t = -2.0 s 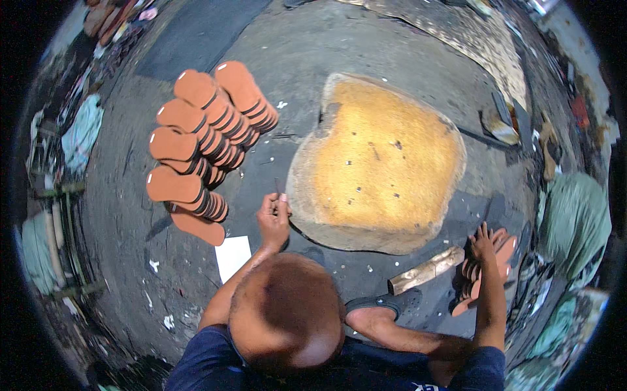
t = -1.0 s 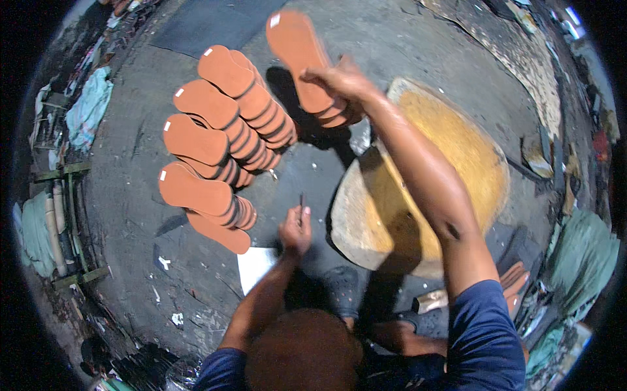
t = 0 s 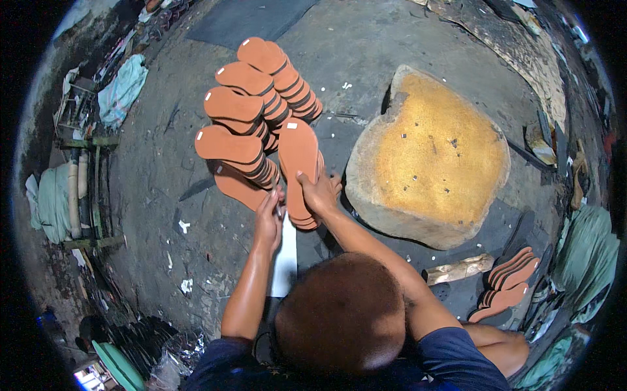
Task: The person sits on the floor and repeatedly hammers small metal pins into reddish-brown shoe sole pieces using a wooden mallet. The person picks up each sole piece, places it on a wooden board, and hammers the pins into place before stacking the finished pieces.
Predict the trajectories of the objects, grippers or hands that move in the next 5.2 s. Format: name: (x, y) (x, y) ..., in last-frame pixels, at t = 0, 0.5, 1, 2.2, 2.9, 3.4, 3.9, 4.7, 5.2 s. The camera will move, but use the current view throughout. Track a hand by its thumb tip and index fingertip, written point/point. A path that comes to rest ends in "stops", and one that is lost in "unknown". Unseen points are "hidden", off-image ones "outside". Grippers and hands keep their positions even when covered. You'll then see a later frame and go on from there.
thin metal punch: (278, 206) (317, 181) hidden (424, 197) (419, 181) (415, 156) (374, 160) (376, 165) (392, 166)
wooden club mallet: (458, 269) (458, 269) (458, 269) (458, 269) (458, 269) (458, 269) (498, 243) (468, 211) (442, 214)
reddish-brown shoe sole: (299, 166) (343, 134) (420, 171) (438, 122) (464, 110) stops
left hand: (271, 192)/(281, 193) (314, 187)/(328, 191) (372, 146)/(379, 150) (427, 195)/(426, 207) (421, 181)/(421, 191) (419, 155)/(418, 164) (380, 160)/(378, 169) (384, 170)/(380, 174) (399, 171)/(393, 174)
right hand: (298, 177)/(326, 168) (352, 154)/(373, 135) (427, 186)/(419, 163) (448, 148)/(451, 122) (474, 139)/(483, 124) (460, 215)/(457, 210) (495, 251)/(487, 241) (467, 247)/(456, 226) (425, 253)/(452, 230)

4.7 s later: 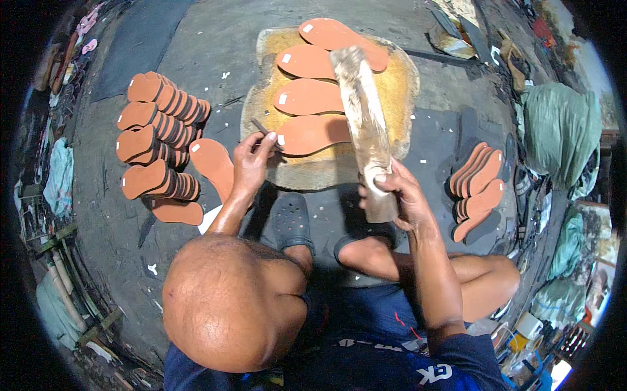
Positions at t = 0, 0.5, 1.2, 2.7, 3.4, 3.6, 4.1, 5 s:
thin metal punch: (265, 133) (287, 127) (295, 135) (298, 94) (239, 70) (285, 52) (293, 56) (299, 19)
wooden club mallet: (364, 132) (352, 147) (447, 115) (427, 71) (347, 127) (357, 107) (396, 44) (362, 85)
left hand: (274, 134)/(276, 140) (294, 128)/(292, 134) (300, 144)/(295, 136) (302, 100)/(298, 92) (245, 63)/(254, 64) (291, 54)/(291, 59) (300, 62)/(295, 57) (305, 17)/(306, 22)
right hand: (383, 169)/(366, 153) (354, 194)/(374, 160) (401, 165)/(414, 103) (396, 127)/(405, 72) (357, 172)/(372, 143) (365, 152)/(384, 124) (390, 88)/(402, 61) (369, 127)/(386, 103)

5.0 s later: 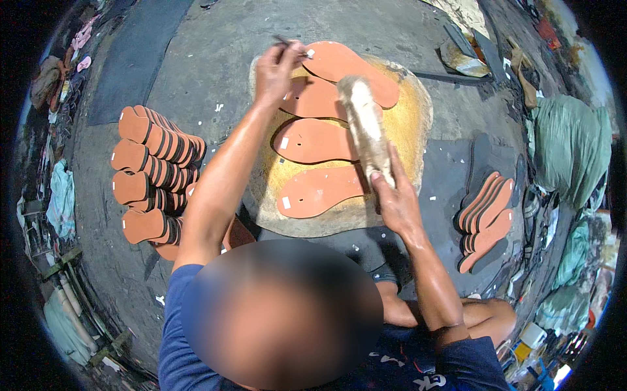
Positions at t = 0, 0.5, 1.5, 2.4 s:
thin metal punch: (291, 45) (304, 46) (274, 28) (364, 61)
wooden club mallet: (367, 132) (403, 94) (383, 116) (460, 90)
left hand: (297, 43)/(299, 47) (312, 49)/(312, 50) (268, 23)/(280, 27) (370, 70)/(362, 66)
right hand: (375, 175)/(393, 143) (407, 138)/(424, 108) (392, 159)/(407, 130) (466, 122)/(471, 96)

